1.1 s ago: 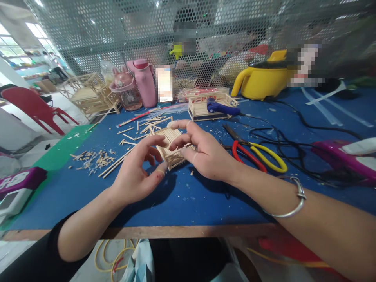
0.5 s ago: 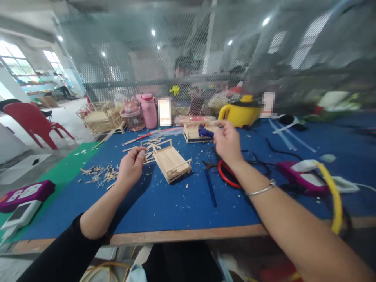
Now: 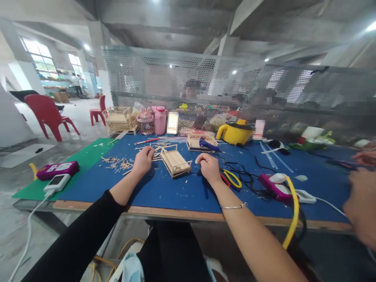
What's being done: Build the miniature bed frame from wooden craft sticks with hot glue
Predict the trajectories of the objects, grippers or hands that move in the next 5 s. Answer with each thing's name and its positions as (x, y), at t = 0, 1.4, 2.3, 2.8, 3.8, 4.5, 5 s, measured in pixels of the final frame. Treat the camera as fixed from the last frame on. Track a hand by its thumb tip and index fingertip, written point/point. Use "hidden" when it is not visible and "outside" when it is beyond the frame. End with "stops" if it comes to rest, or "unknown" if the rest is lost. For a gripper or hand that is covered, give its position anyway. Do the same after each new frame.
miniature wooden bed frame: (175, 162) (175, 162) (175, 161) (187, 156) stops
red-handled pliers: (224, 178) hidden hidden hidden (214, 170) (222, 174) (227, 175)
left hand: (153, 151)/(155, 153) (154, 151)/(155, 142) unknown
right hand: (196, 154)/(196, 151) (201, 149)/(203, 159) (188, 172)/(186, 165) (192, 167)/(190, 161) (211, 170)/(213, 168) (218, 178)/(221, 168) (229, 178)/(228, 171)

